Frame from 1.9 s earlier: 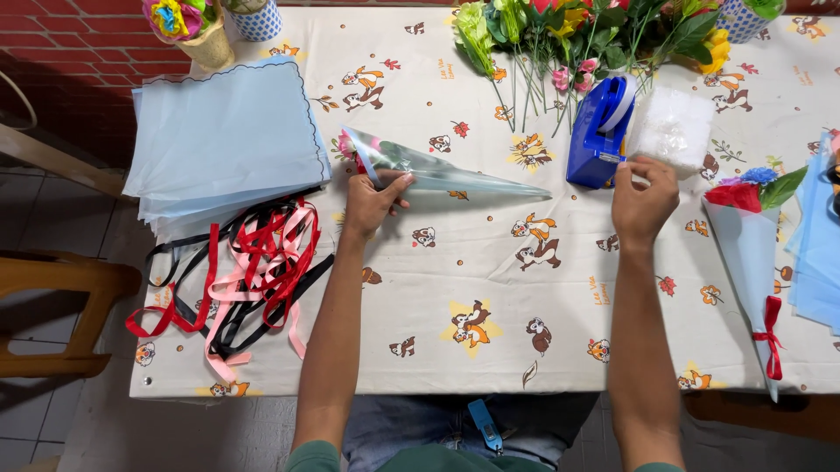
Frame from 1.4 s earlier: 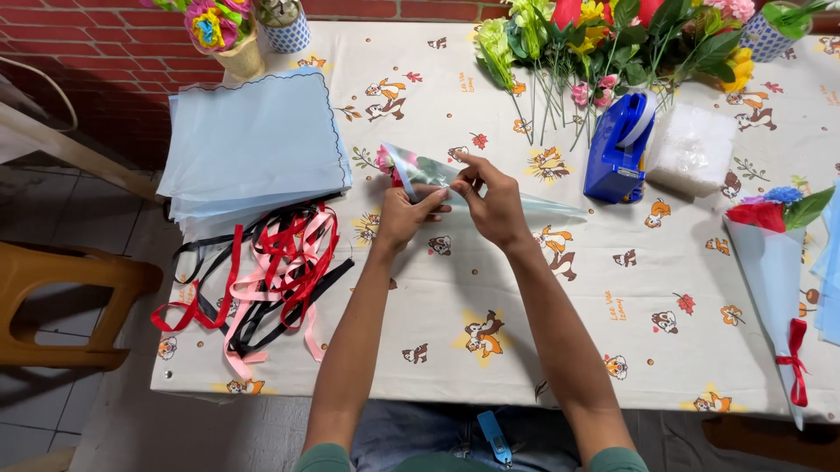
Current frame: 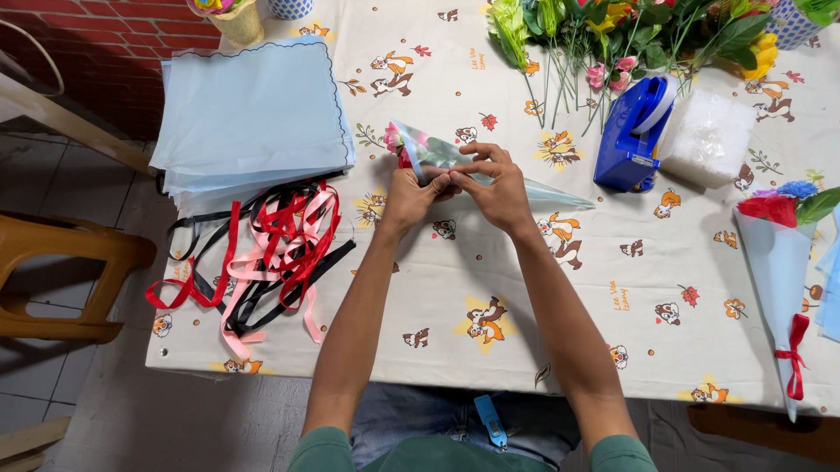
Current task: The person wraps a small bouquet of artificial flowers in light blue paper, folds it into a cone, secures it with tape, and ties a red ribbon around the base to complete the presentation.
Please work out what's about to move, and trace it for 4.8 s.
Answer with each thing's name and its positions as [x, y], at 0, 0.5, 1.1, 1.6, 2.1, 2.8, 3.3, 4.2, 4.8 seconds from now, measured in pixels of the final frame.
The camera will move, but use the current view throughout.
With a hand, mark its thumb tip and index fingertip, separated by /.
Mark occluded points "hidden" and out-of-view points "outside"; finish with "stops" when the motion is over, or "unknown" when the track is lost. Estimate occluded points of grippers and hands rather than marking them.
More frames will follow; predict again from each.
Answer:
flower bouquet in light blue paper cone: [453, 161] [454, 163] [460, 165] [474, 173] [471, 174] [495, 164] [502, 143] [452, 108] [449, 107]
left hand: [455, 173]/[455, 174] [460, 183]/[455, 173] [461, 183]/[460, 171] [476, 194]/[474, 182] [467, 180]/[463, 173] [389, 138]/[404, 144] [530, 155]/[501, 100] [464, 96]/[430, 59] [461, 99]/[423, 62]
right hand: [451, 176]/[450, 170] [454, 169]/[454, 165] [460, 169]/[477, 146] [476, 172]/[486, 151] [483, 214]/[490, 159] [511, 195]/[501, 161] [503, 184]/[501, 170] [525, 232]/[524, 236] [516, 239]/[516, 239]

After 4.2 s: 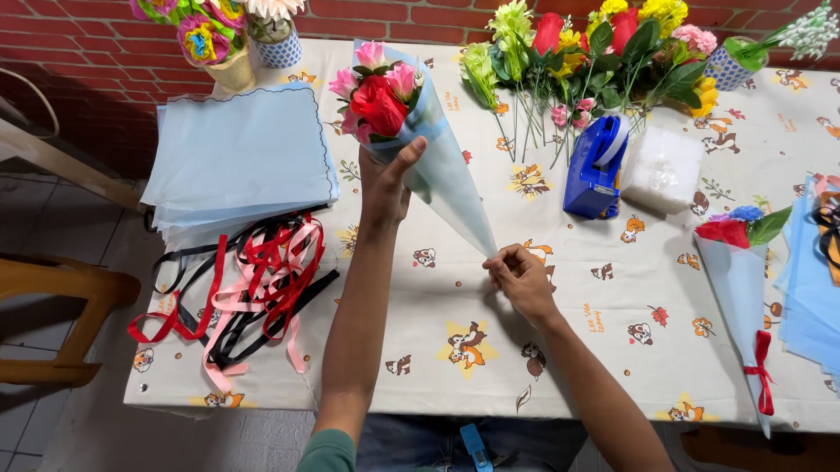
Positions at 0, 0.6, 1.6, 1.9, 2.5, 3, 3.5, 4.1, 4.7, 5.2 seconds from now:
flower bouquet in light blue paper cone: [420, 147] [417, 146] [433, 155] [428, 156] [427, 158] [467, 179] [434, 160] [416, 158] [402, 155] [412, 167]
left hand: [426, 137]/[396, 106] [424, 139]/[391, 108] [445, 154]/[411, 109] [439, 147]/[401, 105] [442, 149]/[403, 106] [493, 178]/[456, 120] [449, 157]/[413, 107] [422, 146]/[385, 104] [404, 143]/[369, 104] [418, 145]/[392, 109]
right hand: [495, 259]/[495, 263] [487, 265]/[489, 266] [484, 271]/[482, 272] [483, 277]/[482, 271] [478, 293]/[476, 267] [472, 285]/[470, 271] [477, 290]/[470, 280] [480, 290]/[483, 278] [479, 285]/[480, 275] [472, 303]/[468, 300]

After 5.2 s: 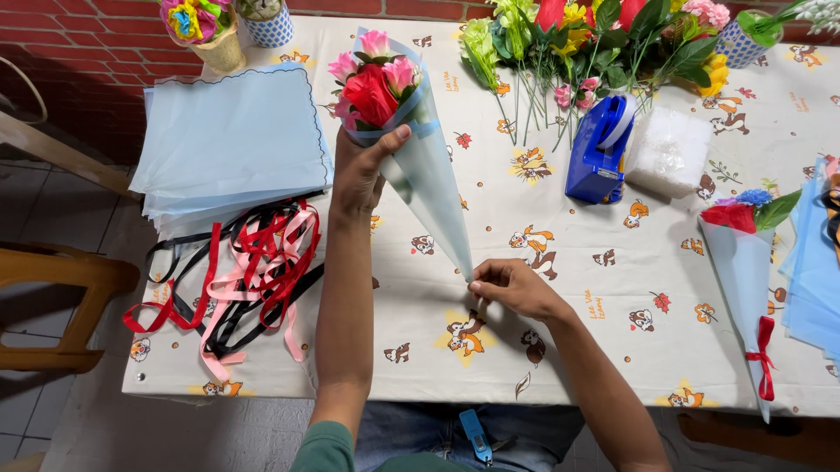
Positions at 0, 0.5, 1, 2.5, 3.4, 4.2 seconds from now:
flower bouquet in light blue paper cone: [408, 151] [448, 194] [461, 201] [448, 126] stops
left hand: [413, 127]/[386, 88] [457, 149]/[427, 128] [443, 131]/[401, 119] [392, 190]/[414, 204] [301, 365]/[295, 383] [278, 321]/[281, 304]
right hand: [471, 290]/[467, 287] [476, 329]/[471, 323] [475, 313]/[476, 294] [455, 231]/[459, 220] [453, 231]/[456, 222] [456, 225]/[459, 221]

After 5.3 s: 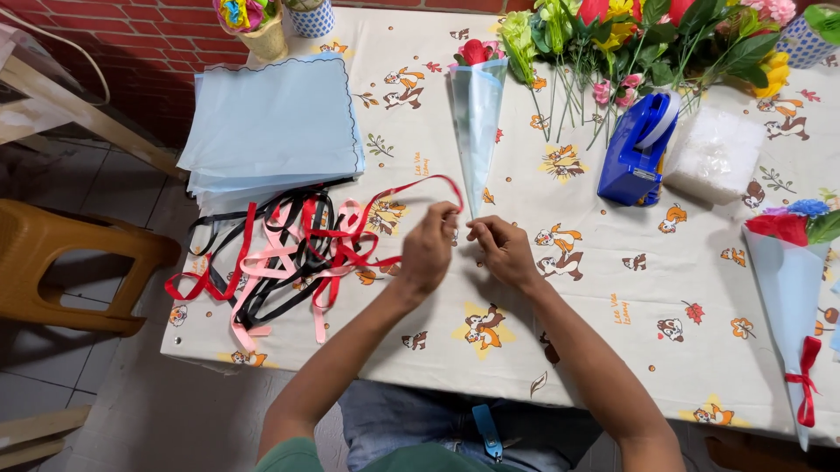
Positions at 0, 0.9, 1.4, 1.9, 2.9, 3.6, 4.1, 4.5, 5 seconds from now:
red satin ribbon: [391, 193] [536, 202] [527, 210] [517, 209] [526, 213] [523, 210] [516, 224] [474, 217] [456, 201]
left hand: [453, 216]/[456, 209] [453, 220]/[455, 222] [451, 218]/[460, 225] [475, 251]/[481, 254] [473, 228]/[460, 214] [487, 246]/[501, 250] [454, 217]/[456, 229] [399, 185]/[406, 187] [372, 179]/[379, 178]
right hand: [476, 225]/[467, 232] [597, 186]/[595, 176] [564, 198]/[583, 179] [478, 242]/[469, 241] [487, 226]/[485, 228] [499, 220]/[494, 221] [471, 238]/[471, 237] [490, 226]/[491, 225] [524, 214]/[527, 216]

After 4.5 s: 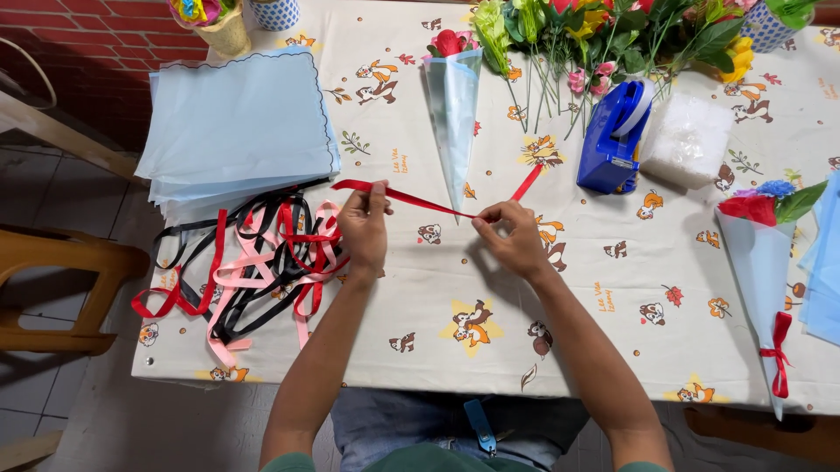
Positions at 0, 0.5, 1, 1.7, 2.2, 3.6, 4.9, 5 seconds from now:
red satin ribbon: [459, 214] [440, 198] [444, 189] [457, 240] [454, 244] [441, 193] [471, 188] [470, 195]
left hand: [381, 185]/[388, 185] [352, 179]/[359, 177] [333, 179]/[341, 176] [465, 237]/[463, 238] [458, 231]/[459, 229] [334, 177]/[342, 177] [464, 233]/[461, 233] [473, 242]/[472, 240]
right hand: [476, 221]/[477, 220] [509, 208]/[513, 210] [539, 196]/[548, 201] [463, 242]/[456, 224] [451, 258]/[450, 244] [530, 205]/[530, 200] [492, 231]/[498, 236] [484, 244]/[493, 251]

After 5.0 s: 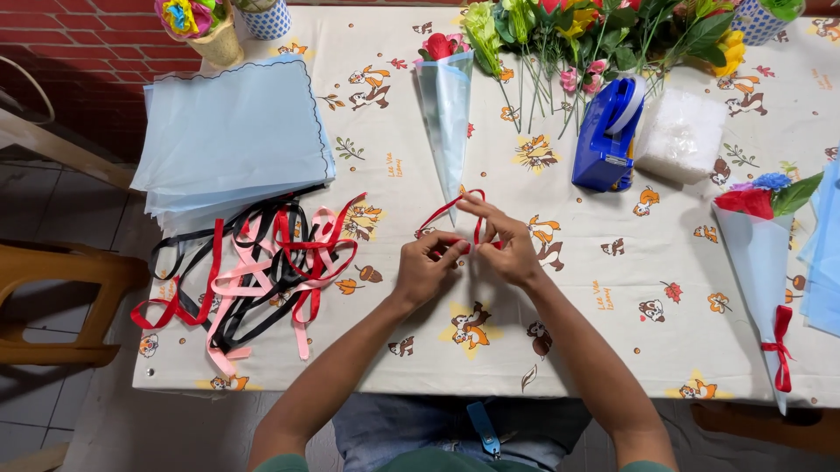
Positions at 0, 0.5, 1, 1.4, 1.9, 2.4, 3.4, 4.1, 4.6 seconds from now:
flower bouquet in light blue paper cone: [445, 115] [445, 115] [445, 115] [445, 115] [446, 129] [447, 128] [450, 135] [441, 139] [441, 139]
red satin ribbon: [462, 197] [453, 237] [471, 229] [503, 213] [483, 209] [468, 169] [474, 188] [464, 188] [457, 191]
left hand: [466, 244]/[465, 242] [450, 230]/[451, 228] [416, 206]/[421, 204] [463, 203]/[443, 195] [453, 216]/[432, 201] [459, 222]/[434, 196] [434, 179]/[439, 194] [379, 152]/[373, 154] [363, 151]/[356, 153]
right hand: [477, 245]/[486, 252] [459, 238]/[451, 226] [478, 221]/[482, 218] [508, 197]/[517, 202] [486, 202]/[490, 194] [458, 182]/[455, 181] [458, 178]/[469, 196] [551, 140]/[527, 148] [561, 139]/[537, 149]

